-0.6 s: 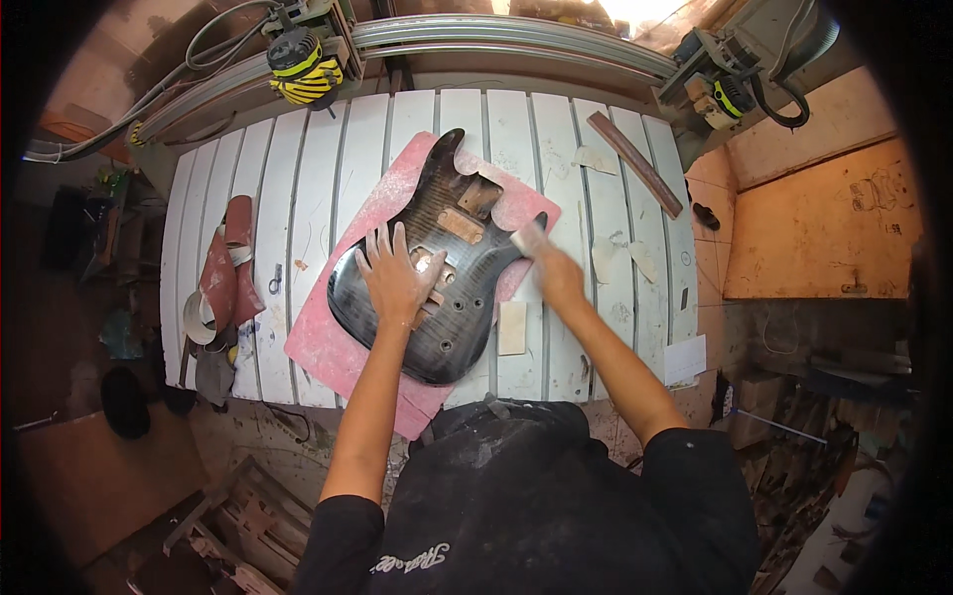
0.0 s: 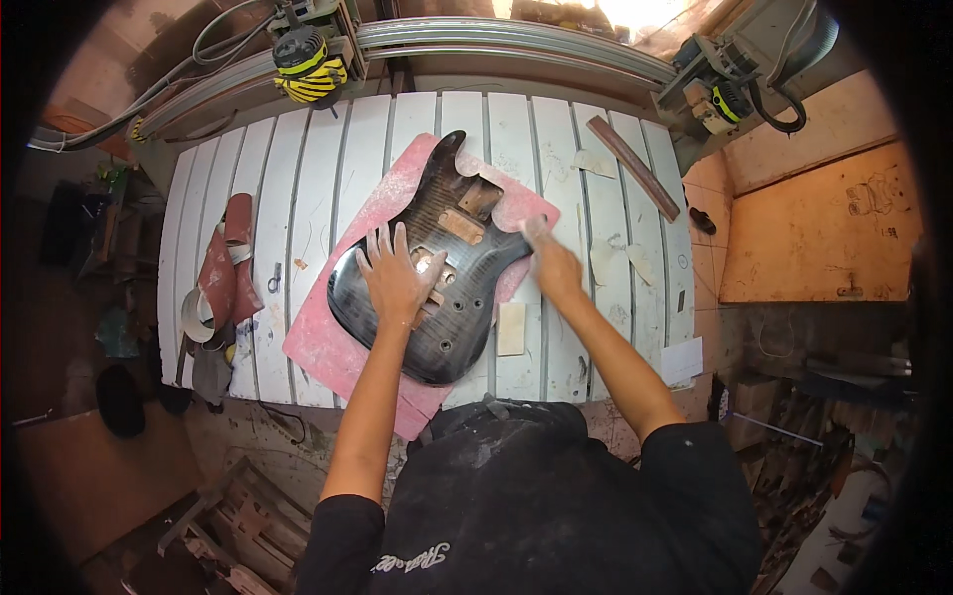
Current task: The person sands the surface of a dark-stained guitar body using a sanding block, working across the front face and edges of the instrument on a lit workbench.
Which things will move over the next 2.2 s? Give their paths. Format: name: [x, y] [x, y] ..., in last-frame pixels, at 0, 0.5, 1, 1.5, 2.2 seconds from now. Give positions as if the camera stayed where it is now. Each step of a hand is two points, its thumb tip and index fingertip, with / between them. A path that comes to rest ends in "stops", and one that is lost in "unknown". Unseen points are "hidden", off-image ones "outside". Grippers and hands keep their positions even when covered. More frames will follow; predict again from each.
small white sandpaper piece: [533, 228] [521, 242] [538, 226] [562, 211] hidden
cream rectangular sanding block: [511, 329] [511, 329] [511, 329] [511, 329] [499, 354]
right hand: [542, 254]/[528, 223] [540, 259]/[527, 234] [551, 249]/[537, 219] [560, 230]/[557, 201] [530, 280]/[534, 266]

